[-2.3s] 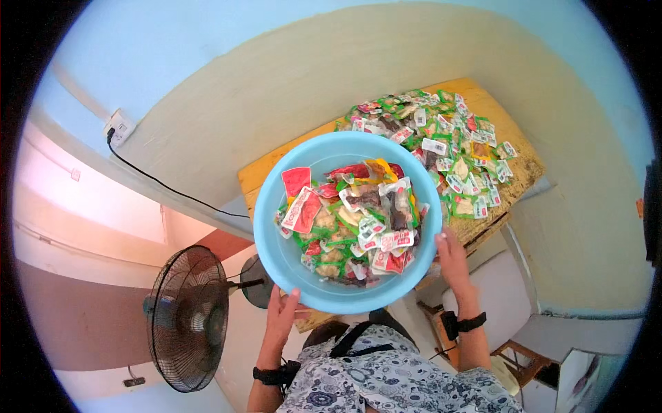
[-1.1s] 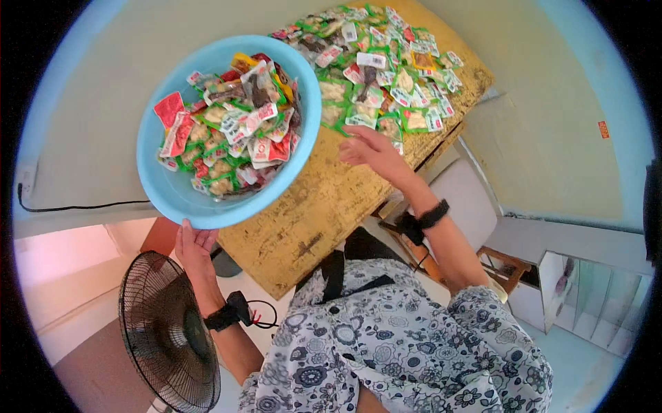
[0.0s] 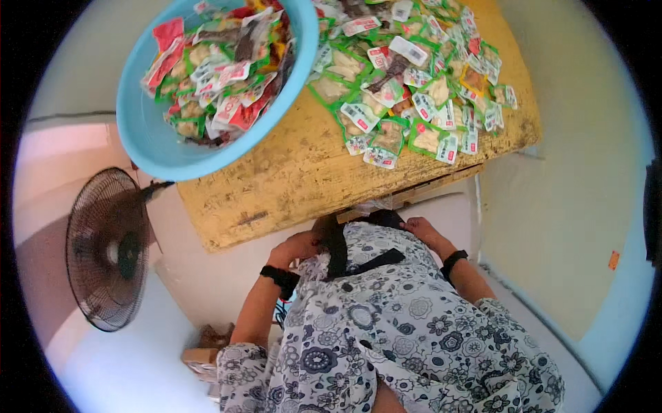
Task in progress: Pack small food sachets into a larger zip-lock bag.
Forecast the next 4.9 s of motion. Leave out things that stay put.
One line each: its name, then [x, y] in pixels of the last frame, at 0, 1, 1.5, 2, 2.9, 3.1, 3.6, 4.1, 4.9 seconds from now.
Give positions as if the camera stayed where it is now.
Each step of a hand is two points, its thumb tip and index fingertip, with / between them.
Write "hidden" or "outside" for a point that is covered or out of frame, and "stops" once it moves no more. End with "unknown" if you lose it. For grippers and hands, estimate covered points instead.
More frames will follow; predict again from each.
wooden chair with grey padded seat: [445, 219] [445, 219] [445, 219] [445, 219] [445, 219] [438, 218] [433, 225] [426, 224] [415, 222]
left hand: [326, 250]/[321, 242] [344, 246]/[340, 240] [392, 261]/[397, 259] [402, 264]/[407, 257] [360, 249]/[361, 246] [359, 260]/[359, 251] [372, 252]/[370, 244] [363, 250]/[359, 243] [351, 241]/[349, 234]
right hand: [400, 224]/[406, 233] [444, 197]/[447, 199] [458, 216]/[467, 215] [452, 219]/[461, 220] [497, 193]/[493, 194] [478, 199]/[467, 200] [483, 207]/[470, 210] [477, 205]/[468, 209] [473, 202]/[463, 201]

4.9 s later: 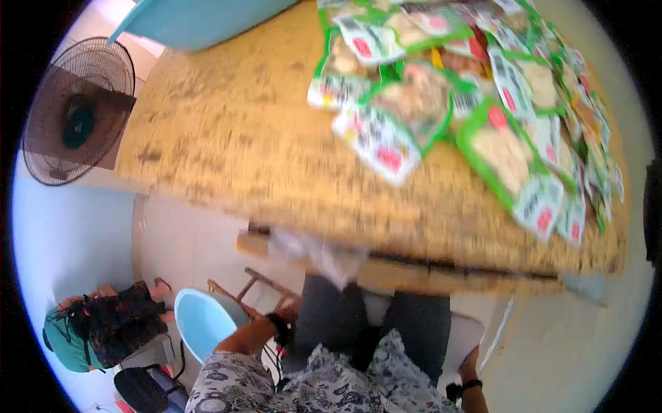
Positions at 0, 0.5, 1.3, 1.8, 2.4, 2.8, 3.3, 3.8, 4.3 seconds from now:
wooden chair with grey padded seat: [398, 330] [444, 324] [446, 328] [473, 328] [383, 315] stops
pile of green food sachets: [476, 98] [476, 98] [476, 98] [476, 98] [476, 98] [476, 98] [476, 98] [506, 48] [497, 33]
right hand: [478, 341]/[467, 334] [475, 315]/[463, 311] [469, 299]/[466, 295] [465, 300]/[460, 299] [460, 295]/[463, 294] [516, 299]/[518, 284] [543, 290]/[539, 258] [362, 175]/[327, 138] [471, 63]/[432, 38]

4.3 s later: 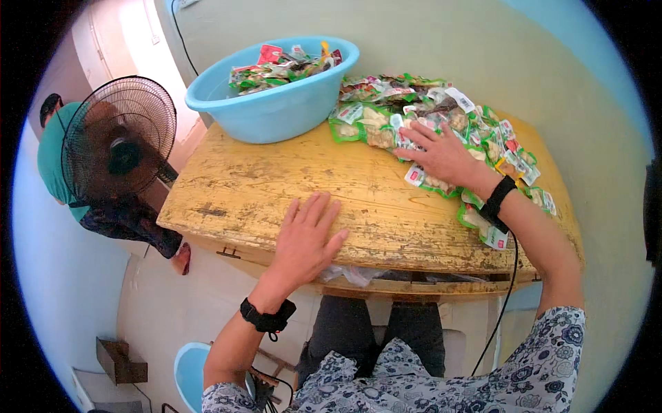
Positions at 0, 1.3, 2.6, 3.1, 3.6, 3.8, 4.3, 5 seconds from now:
clear zip-lock bag: hidden [350, 271] [419, 267] [379, 251] [366, 233] [369, 230] [366, 232] [373, 231]
pile of green food sachets: [440, 134] [452, 140] stops
left hand: [343, 232]/[334, 203] [331, 236]/[325, 206] [377, 263]/[380, 263] [310, 222]/[303, 199] [413, 257]/[389, 247] [417, 250]/[387, 244] [393, 239]/[386, 240] [399, 240]/[389, 244]
right hand: [422, 162]/[398, 150] [373, 283]/[380, 274] [469, 253]/[468, 247] [440, 221]/[436, 221] [424, 209]/[418, 189] [439, 213]/[429, 190] [503, 213]/[497, 206] [456, 139]/[462, 135]

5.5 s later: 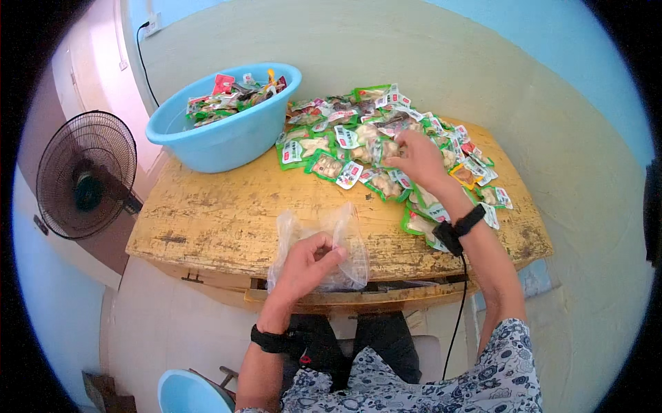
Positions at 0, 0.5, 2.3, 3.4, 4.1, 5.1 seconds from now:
clear zip-lock bag: [319, 248] [308, 248] [343, 237] [326, 239] [349, 236] [322, 241]
green and white food sachet: [383, 153] [361, 250] [375, 245] [305, 242] [330, 244] [401, 250]
left hand: [343, 252]/[337, 258] [333, 245]/[337, 240] [372, 225]/[377, 232] [380, 264]/[371, 254] [299, 238]/[303, 236] [263, 221]/[262, 220]
right hand: [388, 161]/[401, 139] [356, 248]/[336, 216] [375, 246]/[373, 239] [354, 259]/[354, 241] [348, 257]/[360, 238] [420, 230]/[414, 219]

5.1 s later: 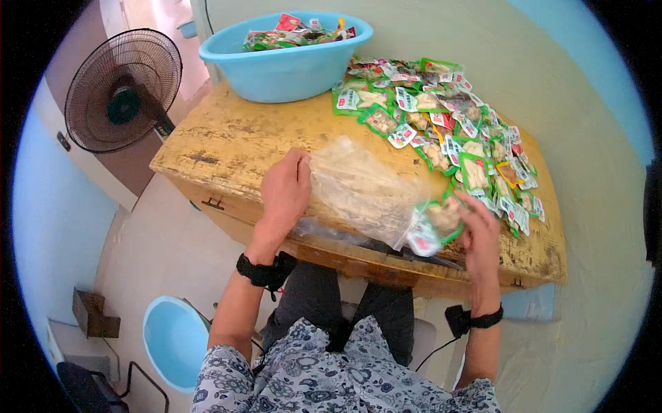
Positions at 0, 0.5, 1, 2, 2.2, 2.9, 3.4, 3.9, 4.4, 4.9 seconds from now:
clear zip-lock bag: [360, 192] [355, 199] [360, 183] [375, 195] [374, 175] [404, 199] [378, 180] [402, 196] [380, 194] [389, 187]
green and white food sachet: [437, 223] [415, 229] [413, 226] [421, 228] [416, 226] [401, 209] [383, 191] [368, 182] [365, 192] [371, 182]
left hand: [305, 157]/[303, 157] [317, 162]/[308, 144] [351, 212]/[365, 198] [399, 232]/[381, 226] [397, 215]/[384, 212] [404, 209]/[403, 203] [390, 219]/[400, 204] [426, 227]/[425, 194] [340, 164]/[339, 163] [338, 176]/[316, 135]
right hand: [460, 209]/[456, 197] [422, 211]/[423, 172] [423, 206]/[437, 187] [436, 242]/[433, 219] [432, 240]/[429, 219] [421, 230]/[419, 213] [395, 231]/[389, 214] [403, 228]/[395, 214] [402, 227]/[388, 221] [402, 214]/[393, 201]

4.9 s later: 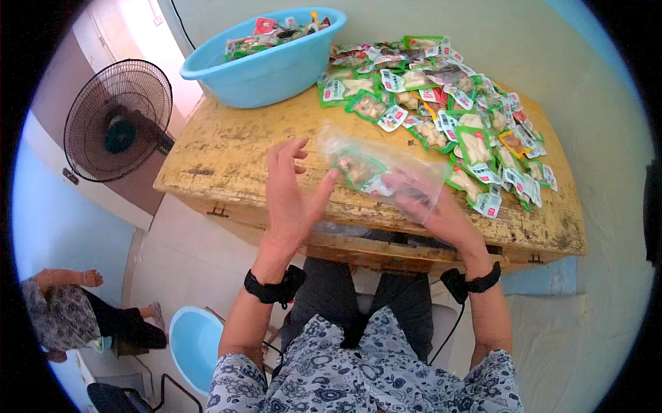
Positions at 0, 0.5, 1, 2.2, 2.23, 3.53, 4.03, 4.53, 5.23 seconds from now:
clear zip-lock bag: [383, 173] [378, 180] [370, 192] [365, 180] [364, 180] [367, 167] [367, 170] [366, 176] [365, 188]
green and white food sachet: [364, 171] [363, 174] [361, 172] [339, 157] [338, 156] [330, 151] stops
green and white food sachet: [429, 132] [429, 132] [429, 132] [429, 132] [429, 132] [429, 132] [445, 141] [513, 127] [368, 139]
left hand: [327, 170]/[300, 132] [329, 170]/[334, 157] [328, 226]/[332, 213] [362, 228]/[359, 177] [362, 226]/[359, 176] [376, 225]/[367, 181] [381, 227]/[371, 183] unknown
right hand: [399, 200]/[390, 187] [386, 198]/[383, 177] [390, 195]/[391, 173] [415, 218]/[399, 199] [417, 224]/[401, 203] [467, 158]/[470, 146] [465, 148]/[466, 142] [546, 117]/[544, 108] [411, 150]/[407, 146]

